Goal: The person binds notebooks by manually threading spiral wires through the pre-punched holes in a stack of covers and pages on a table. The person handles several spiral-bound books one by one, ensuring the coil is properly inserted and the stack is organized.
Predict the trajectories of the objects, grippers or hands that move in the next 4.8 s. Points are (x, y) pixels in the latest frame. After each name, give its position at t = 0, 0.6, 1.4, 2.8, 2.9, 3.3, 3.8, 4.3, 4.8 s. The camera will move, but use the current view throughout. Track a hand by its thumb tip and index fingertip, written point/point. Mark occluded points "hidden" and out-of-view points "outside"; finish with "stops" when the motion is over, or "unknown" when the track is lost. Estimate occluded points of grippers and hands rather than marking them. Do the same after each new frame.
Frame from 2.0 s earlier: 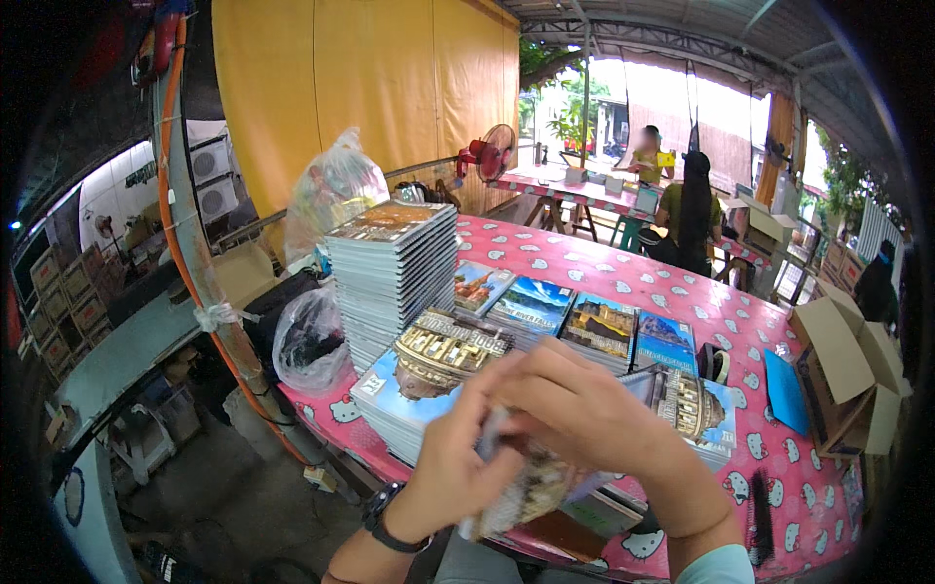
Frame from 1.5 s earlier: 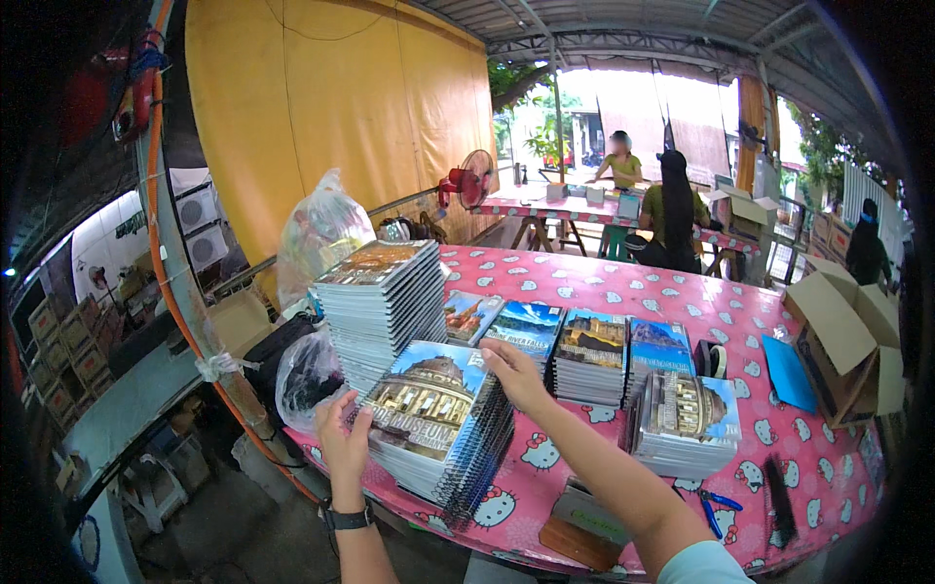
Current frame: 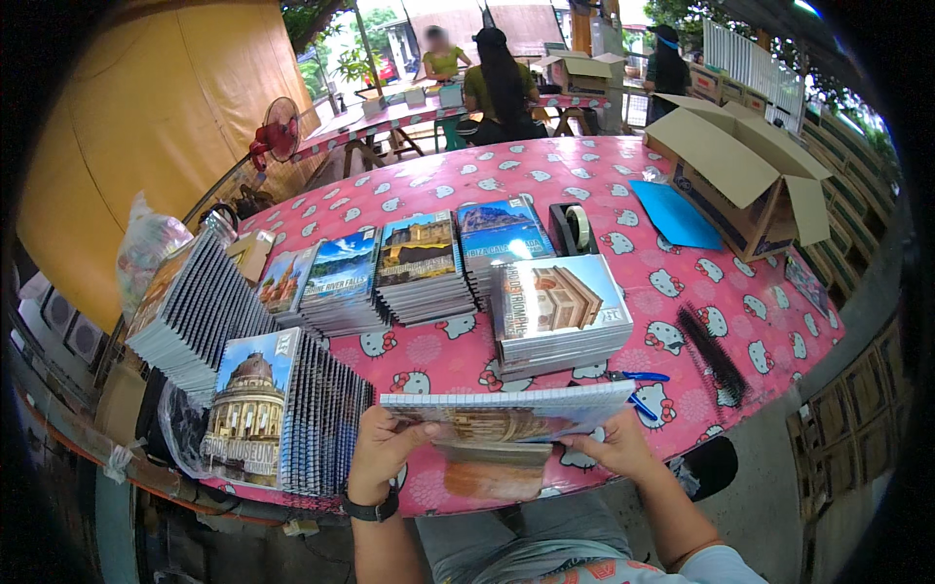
Bode Museum cover notebook: (505, 415) (484, 431) (470, 430) (466, 430) (465, 431) (475, 437) (461, 438) (466, 440) (471, 430)
black curved rubber pad: hidden (579, 416) (579, 416) (581, 409) (572, 427) (567, 417) (521, 415) (514, 403) (509, 468)
black spiral binding coil: hidden hidden (616, 428) (604, 442) (610, 447) (595, 445) (539, 440) (551, 431) (501, 416)
left hand: (435, 426)/(436, 409) (396, 406)/(404, 404) (536, 444)/(538, 432) (542, 446)/(531, 428) (533, 447)/(521, 428) (523, 448)/(505, 403) (475, 433)/(391, 384) (464, 427)/(397, 390) (472, 414)/(465, 400)
right hand: (568, 441)/(563, 424) (579, 391)/(578, 379) (602, 433)/(591, 417) (621, 413)/(563, 417) (608, 423)/(561, 418) (573, 430)/(548, 425) (535, 408)/(516, 400) (546, 399)/(514, 396) (536, 502)/(495, 453)

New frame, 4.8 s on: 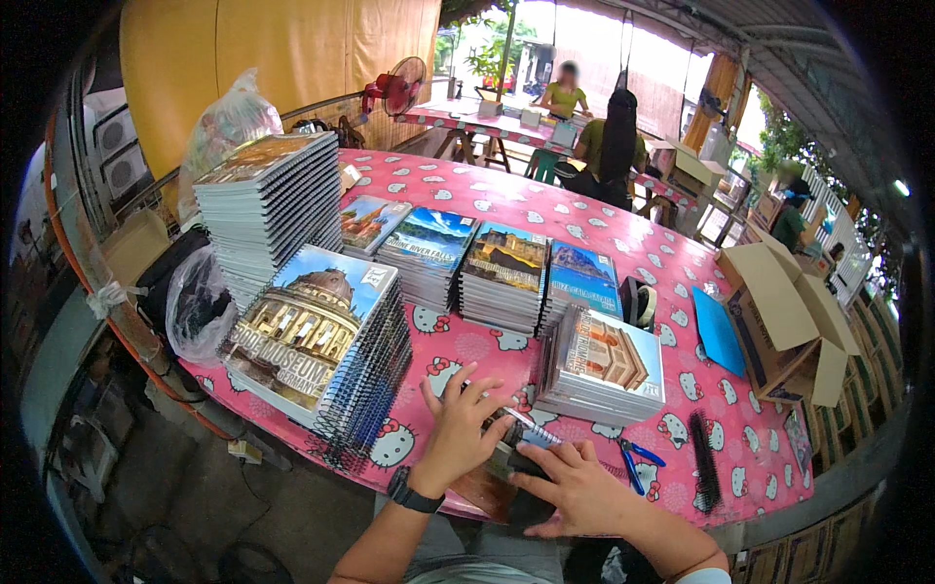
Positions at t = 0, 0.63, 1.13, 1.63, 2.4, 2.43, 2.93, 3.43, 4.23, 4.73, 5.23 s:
Bode Museum cover notebook: (514, 435) (519, 451) (512, 440) (518, 442) (542, 455) (539, 452) (545, 464) (537, 428) (319, 325) (305, 315) (305, 315)
black curved rubber pad: (532, 482) (542, 428) (530, 413) (515, 400) hidden hidden hidden hidden hidden (510, 419) (510, 419)
black spiral binding coil: (544, 434) (567, 467) (554, 452) (535, 437) (543, 425) (545, 424) (551, 436) (529, 400) (364, 360) (358, 338) (358, 338)
left hand: (511, 423)/(510, 407) (501, 436)/(503, 408) (486, 417)/(457, 367) (467, 410)/(460, 379) (514, 417)/(519, 396) (523, 420)/(529, 399) (534, 438)/(537, 423) (531, 411)/(503, 357) (225, 329)/(246, 315) (189, 369)/(184, 339) (456, 486)/(439, 457)
right hand: (537, 521)/(526, 463) (559, 438)/(540, 428) (544, 421)/(530, 408) (523, 408)/(520, 399) (554, 447)/(554, 412) (551, 447)/(554, 412) (547, 446)/(560, 430) (564, 412)/(567, 394) (400, 252)/(388, 259) (442, 286)/(441, 265) (655, 378)/(655, 386)

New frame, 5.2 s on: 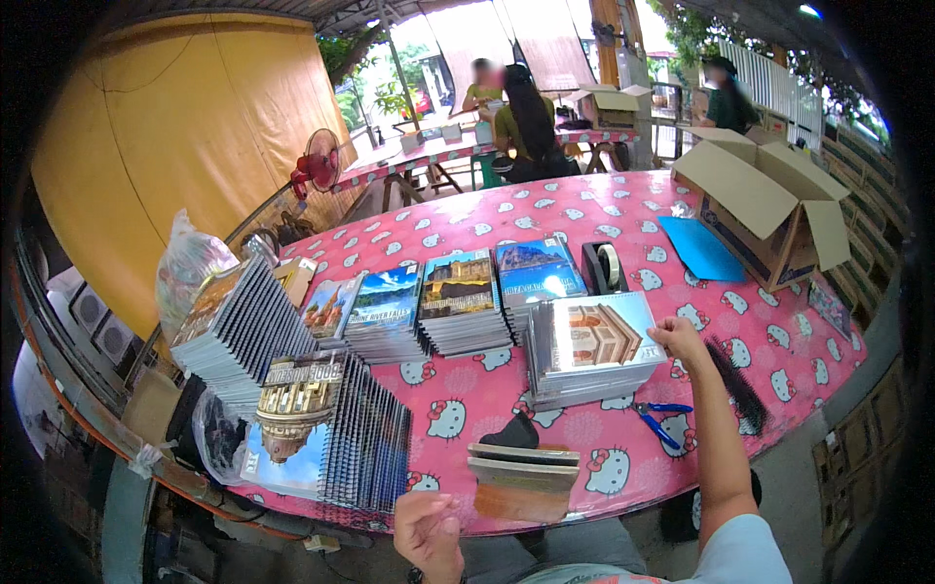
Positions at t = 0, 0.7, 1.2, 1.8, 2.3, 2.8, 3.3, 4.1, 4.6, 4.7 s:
Arc de Triomphe cover notebook: (599, 333) (517, 438) (494, 458) (519, 454) stops
black curved rubber pad: (513, 434) (513, 434) (513, 434) (598, 439) stops
black spiral binding coil: hidden hidden hidden hidden hidden (720, 360) (669, 433) (628, 460) (623, 464) (618, 470)
left hand: (453, 519)/(431, 499) (457, 439)/(449, 419) (440, 461)/(432, 434) (459, 441)/(456, 443) (459, 435)/(457, 430) (456, 434)/(461, 426) (593, 479)/(568, 435) (603, 465)/(593, 444) (605, 471)/(597, 444) (599, 481)/(599, 456)
right hand: (647, 329)/(652, 336) (606, 449)/(610, 435) (568, 430)/(554, 415) (622, 442)/(616, 433) (710, 389)/(719, 375) (725, 367)/(728, 366) (664, 436)/(648, 410) (616, 465)/(613, 450) (612, 467)/(607, 431) (614, 467)/(608, 426)

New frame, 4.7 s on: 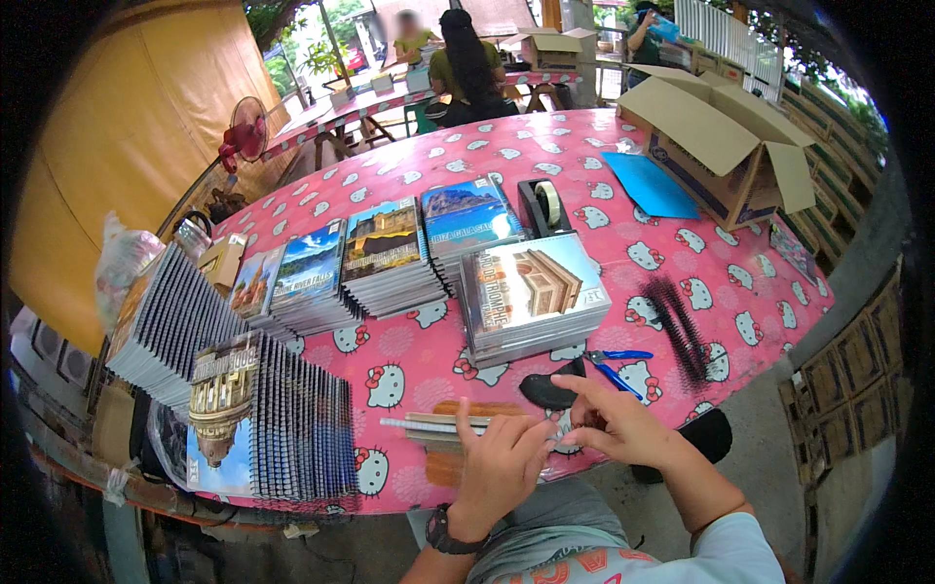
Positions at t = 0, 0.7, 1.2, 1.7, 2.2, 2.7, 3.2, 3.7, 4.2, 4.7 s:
Arc de Triomphe cover notebook: (462, 429) (462, 425) (460, 424) (472, 422) (484, 425) (491, 426) (488, 424) (493, 414) (498, 414) (495, 433)
black curved rubber pad: (549, 388) (558, 392) (581, 387) (551, 388) (520, 381) (502, 388) (470, 394) (463, 379) (476, 385) (488, 387)
black spiral binding coil: (573, 435) (598, 438) (599, 435) (587, 418) (553, 420) (538, 419) (520, 421) (512, 412) (494, 402) (484, 420)
left hand: (553, 447)/(550, 420) (559, 440)/(553, 424) (548, 439)/(540, 415) (519, 437)/(499, 391) (475, 424)/(420, 376) (423, 417)/(391, 390) (413, 417)/(396, 394) (420, 410)/(401, 385) (420, 411)/(408, 388) (478, 425)/(466, 414)
right hand: (567, 432)/(556, 386) (573, 403)/(577, 370) (626, 376)/(573, 389) (554, 400)/(555, 384) (545, 398)/(528, 386) (516, 398)/(503, 388) (494, 394)/(472, 390) (490, 377)/(466, 380) (493, 392)/(479, 366) (479, 441)/(485, 416)

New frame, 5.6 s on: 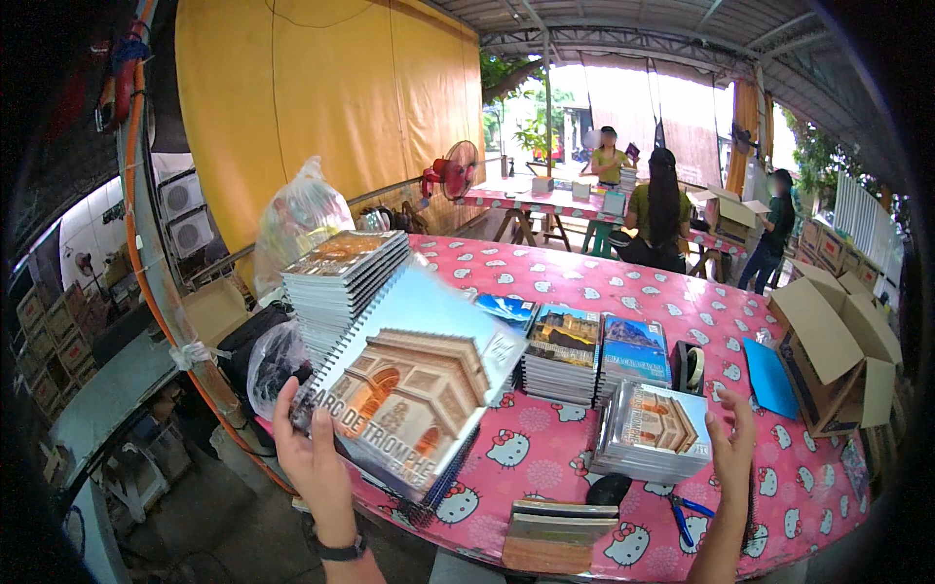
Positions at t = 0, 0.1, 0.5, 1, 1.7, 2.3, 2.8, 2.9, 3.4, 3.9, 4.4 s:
Arc de Triomphe cover notebook: (411, 380) (412, 411) (389, 395) (388, 385) stops
Arc de Triomphe cover notebook: (662, 420) (662, 420) (662, 420) (682, 409) (559, 517) (526, 516) (526, 521) (524, 522) (537, 510) (540, 508) (539, 500)
black spiral binding coil: (351, 333) (363, 365) (347, 367) stops
black spiral binding coil: hidden hidden hidden hidden hidden hidden (768, 476) (772, 457) (635, 536) (623, 542) (627, 550)
left hand: (324, 406)/(293, 377) (324, 408)/(313, 388) (309, 407)/(311, 395) (308, 424)/(282, 398) (517, 516)/(504, 480) (491, 459)/(493, 453) (483, 466)/(493, 471) (480, 464)/(489, 462) (599, 549)/(602, 522) (607, 541)/(612, 516) (603, 543)/(608, 531)
right hand: (709, 417)/(722, 393) (718, 429)/(731, 410) (706, 443)/(707, 443) (729, 437)/(732, 434) (606, 539)/(622, 500) (734, 495)/(742, 491) (768, 481)/(776, 464) (771, 482)/(778, 454) (636, 544)/(631, 524) (623, 545)/(617, 527) (612, 533)/(626, 507)

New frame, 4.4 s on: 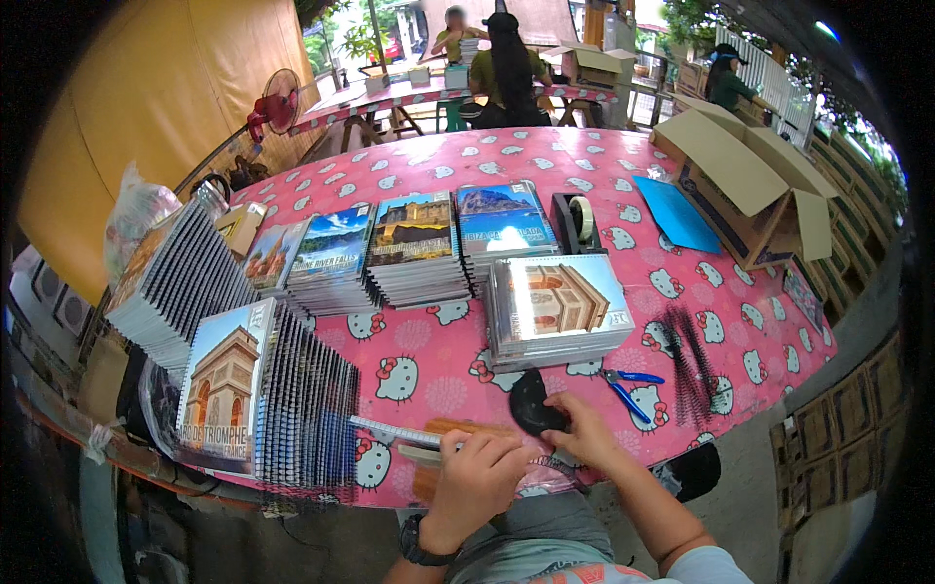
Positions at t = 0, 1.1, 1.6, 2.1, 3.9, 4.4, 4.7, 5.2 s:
Arc de Triomphe cover notebook: (435, 442) (407, 441) (449, 451) (449, 445) (478, 447) (505, 448) (494, 455) (488, 460)
black curved rubber pad: (535, 404) (565, 432) (572, 450) (537, 456) (449, 414) (471, 412) stops
black spiral binding coil: (562, 469) (568, 462) (549, 469) (523, 466) (485, 448) (523, 448) (494, 442) (481, 446)
left hand: (531, 469)/(530, 454) (518, 461)/(516, 439) (505, 472)/(491, 457) (510, 472)/(482, 417) (412, 436)/(391, 408) (442, 438)/(429, 409) (486, 450)/(474, 430) (484, 452)/(471, 434)
right hand: (545, 436)/(549, 402) (562, 457)/(560, 418) (619, 452)/(556, 453) (572, 469)/(524, 452) (456, 423)/(448, 409) (511, 441)/(500, 410) (499, 461)/(498, 431) (487, 461)/(489, 439)

